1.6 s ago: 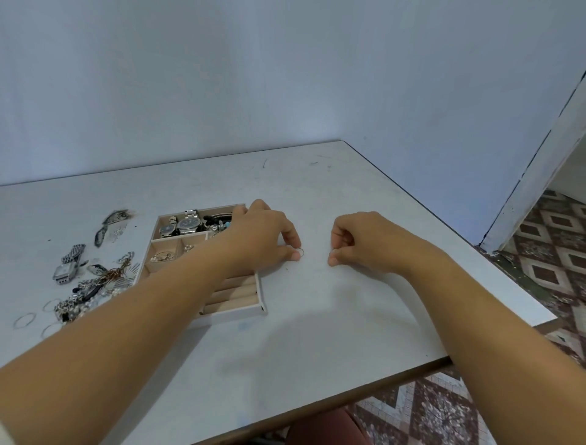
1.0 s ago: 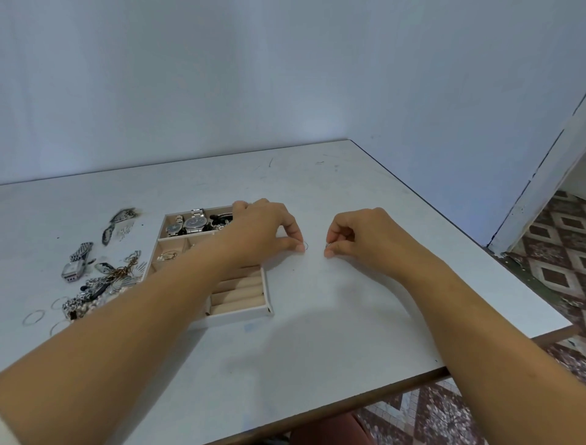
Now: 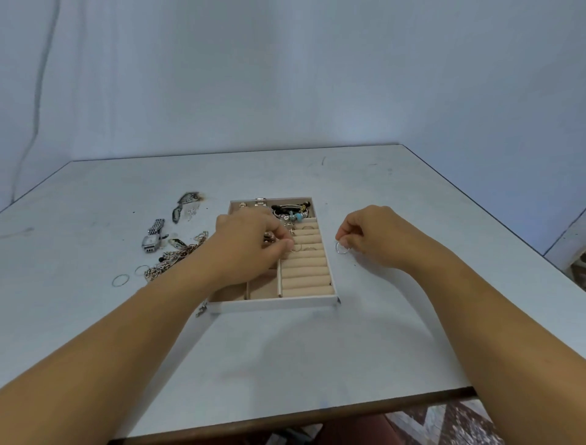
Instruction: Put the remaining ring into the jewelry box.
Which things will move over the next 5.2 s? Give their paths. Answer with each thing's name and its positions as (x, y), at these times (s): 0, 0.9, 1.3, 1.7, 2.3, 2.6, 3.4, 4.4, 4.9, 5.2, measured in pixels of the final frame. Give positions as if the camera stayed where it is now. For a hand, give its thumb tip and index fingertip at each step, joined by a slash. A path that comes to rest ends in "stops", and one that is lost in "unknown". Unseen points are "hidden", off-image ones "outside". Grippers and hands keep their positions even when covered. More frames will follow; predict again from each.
thin silver ring: (296, 247) (308, 242) (310, 242) (305, 239) (304, 238) (305, 239) (306, 240) (292, 255) stops
thin silver ring: (341, 247) (356, 248) (358, 243) (350, 247) (337, 253) (337, 253) (342, 252) (314, 244) (307, 254) (309, 254)
thin silver ring: (341, 248) (355, 249) (357, 244) (347, 247) (333, 251) stops
left hand: (296, 238)/(293, 242) (308, 234)/(306, 241) (307, 234)/(306, 240) (304, 231)/(303, 236) (302, 231)/(302, 234) (301, 230)/(301, 233) (302, 231)/(303, 236) (295, 247)/(288, 247) (284, 235)/(288, 231) (257, 237)/(264, 231)
right hand: (345, 236)/(338, 240) (358, 232)/(343, 227) (362, 227)/(350, 226) (363, 232)/(349, 234) (360, 223)/(347, 223) (331, 254)/(340, 244) (335, 250)/(354, 250) (316, 235)/(312, 239) (311, 241)/(307, 244) (311, 247)/(309, 250)

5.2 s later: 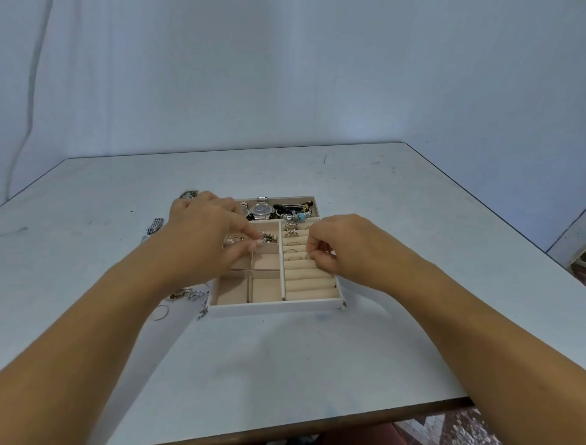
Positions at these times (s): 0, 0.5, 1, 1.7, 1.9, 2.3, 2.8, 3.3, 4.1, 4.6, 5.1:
thin silver ring: (337, 252) (337, 252) (333, 245) (293, 214) (231, 235) (194, 251) (252, 221) (319, 247) (317, 262) (314, 261) (313, 268)
thin silver ring: (160, 313) (160, 313) (160, 313) (160, 313) (160, 313) (159, 312) (170, 301) (290, 253) (293, 268) stops
left hand: (260, 238)/(267, 232) (261, 256)/(270, 246) (261, 257)/(265, 244) (171, 257)/(177, 241) (149, 273)/(159, 263) (159, 317)/(165, 299) (175, 301)/(154, 305) (290, 253)/(286, 248) (270, 246)/(278, 228) (264, 261)/(273, 234) (265, 261)/(273, 234)
right hand: (316, 248)/(313, 251) (318, 242)/(307, 246) (328, 250)/(334, 242) (295, 215)/(293, 210) (235, 230)/(229, 229) (200, 247)/(194, 247) (256, 218)/(252, 218) (325, 241)/(320, 242) (320, 259)/(317, 256) (317, 253)/(314, 253) (309, 260)/(303, 263)

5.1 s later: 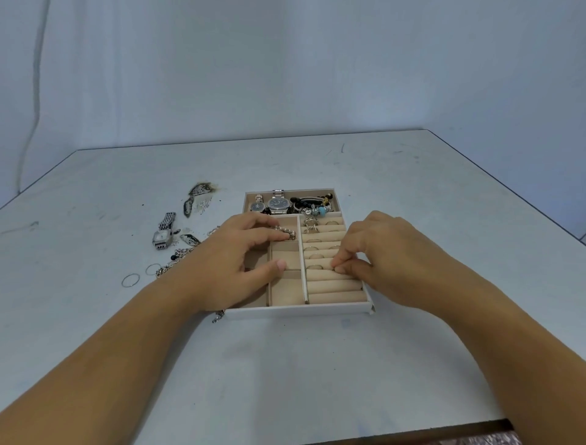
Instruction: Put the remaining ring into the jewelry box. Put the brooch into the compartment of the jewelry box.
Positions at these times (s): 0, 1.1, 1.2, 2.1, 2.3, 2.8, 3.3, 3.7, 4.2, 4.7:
thin silver ring: (147, 299) (147, 299) (144, 302) (135, 297) (137, 295) (142, 287) (234, 264) (319, 266) (323, 276) (316, 278)
thin silver ring: (162, 306) (162, 306) (162, 306) (172, 298) (171, 295) (158, 289) (289, 241) (350, 260) (345, 274) (343, 279)
left hand: (285, 260)/(292, 230) (136, 301)/(151, 291) (138, 302)/(150, 288) (149, 298)/(138, 290) (150, 294)/(134, 291) (147, 288)/(141, 283) (236, 259)/(231, 259) (320, 263)/(315, 259) (330, 274)/(325, 272) (301, 288)/(302, 277)
right hand: (333, 259)/(326, 261) (159, 297)/(164, 287) (144, 303)/(160, 289) (159, 304)/(171, 287) (160, 305)/(171, 290) (163, 282)/(160, 277) (291, 239)/(286, 236) (350, 258)/(349, 255) (345, 271)/(343, 267) (341, 273)/(338, 272)

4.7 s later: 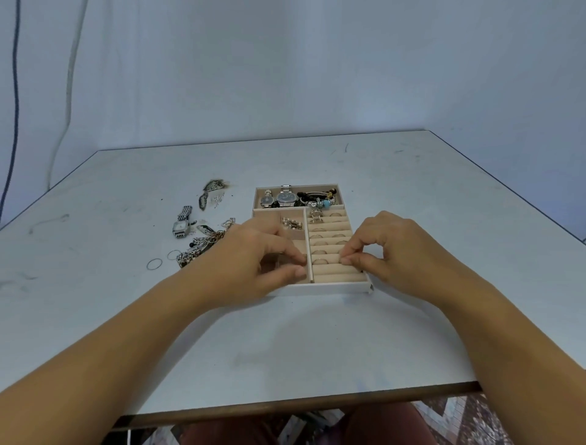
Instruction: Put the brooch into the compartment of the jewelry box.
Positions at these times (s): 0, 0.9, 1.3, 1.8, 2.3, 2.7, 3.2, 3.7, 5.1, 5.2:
gold and silver earring: (203, 290) (203, 290) (203, 290) (203, 290) (211, 257) (234, 239) (262, 207) (296, 209) (264, 246) (264, 246)
silver heart earring: hidden hidden (202, 279) (202, 279) (202, 279) (214, 266) (222, 218) (264, 231) (260, 244) (260, 244)
left hand: (307, 268)/(308, 259) (244, 244)/(256, 236) (149, 269)/(164, 255) (171, 283)/(182, 262) (190, 278)/(204, 250) (219, 271)/(213, 260) (219, 213)/(219, 218) (264, 221)/(266, 224) (198, 261)/(210, 228) (197, 262)/(210, 230)
right hand: (343, 256)/(340, 256) (338, 237)/(312, 227) (220, 261)/(210, 257) (198, 281)/(208, 278) (210, 247)/(197, 243) (230, 227)/(217, 223) (262, 194)/(250, 193) (297, 198)/(284, 193) (232, 215)/(228, 215) (228, 219)/(225, 219)

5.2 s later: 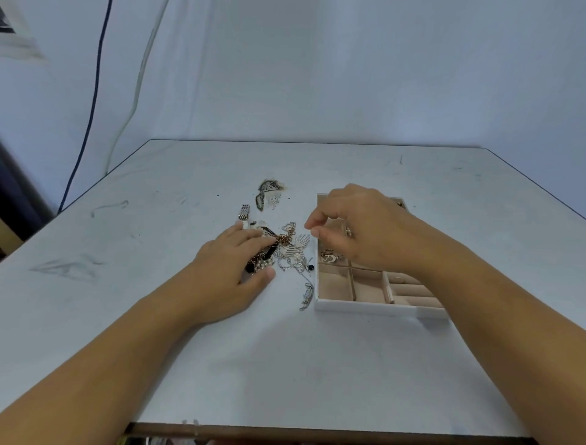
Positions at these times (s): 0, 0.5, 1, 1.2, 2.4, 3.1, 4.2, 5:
silver pendant necklace: (307, 293) (307, 293) (292, 295) (289, 270) (317, 223) (359, 207) (383, 235) (361, 261)
left hand: (271, 268)/(276, 233) (270, 269)/(276, 236) (265, 268)/(275, 237) (263, 268)/(273, 237) (267, 238)/(271, 241) (300, 222)/(305, 227) (344, 252)/(346, 226) (334, 256)/(331, 228)
right hand: (311, 227)/(304, 225) (295, 279)/(291, 269) (291, 279)/(288, 281) (291, 249)/(286, 253) (330, 185)/(323, 184) (373, 171)/(361, 170) (393, 190)/(385, 185) (360, 254)/(353, 255)

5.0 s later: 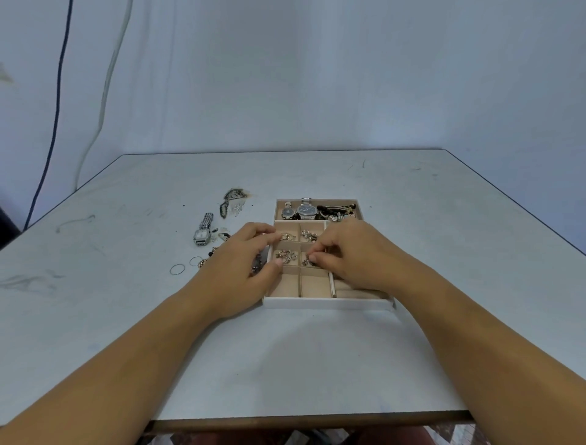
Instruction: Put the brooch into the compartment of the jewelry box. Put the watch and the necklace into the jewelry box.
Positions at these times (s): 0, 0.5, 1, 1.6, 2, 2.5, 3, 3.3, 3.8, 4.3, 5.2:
silver wing-shaped brooch: (247, 255) (247, 255) (247, 255) (247, 255) (240, 255) (249, 247) (290, 264) (294, 277) (281, 288) stops
silver wing-shaped brooch: (258, 244) (258, 244) (257, 244) (255, 243) (254, 242) (269, 237) (318, 252) (325, 258) (317, 268) (291, 272) (285, 287)
left hand: (282, 257)/(283, 231) (228, 235)/(239, 221) (216, 251)/(223, 240) (240, 251)/(245, 246) (235, 248)/(236, 251) (244, 242)/(244, 246) (287, 264)/(288, 263) (286, 275)/(286, 280) (285, 296)/(287, 243) (285, 298)/(283, 243) (281, 296)/(280, 242)
right hand: (308, 254)/(303, 254) (289, 237)/(286, 238) (247, 236)/(244, 237) (246, 225)/(249, 230) (246, 231)/(252, 239) (268, 221)/(269, 222) (313, 241)/(320, 244) (325, 247)/(326, 250) (315, 256)/(320, 259) (287, 259)/(289, 264) (285, 273)/(285, 271)

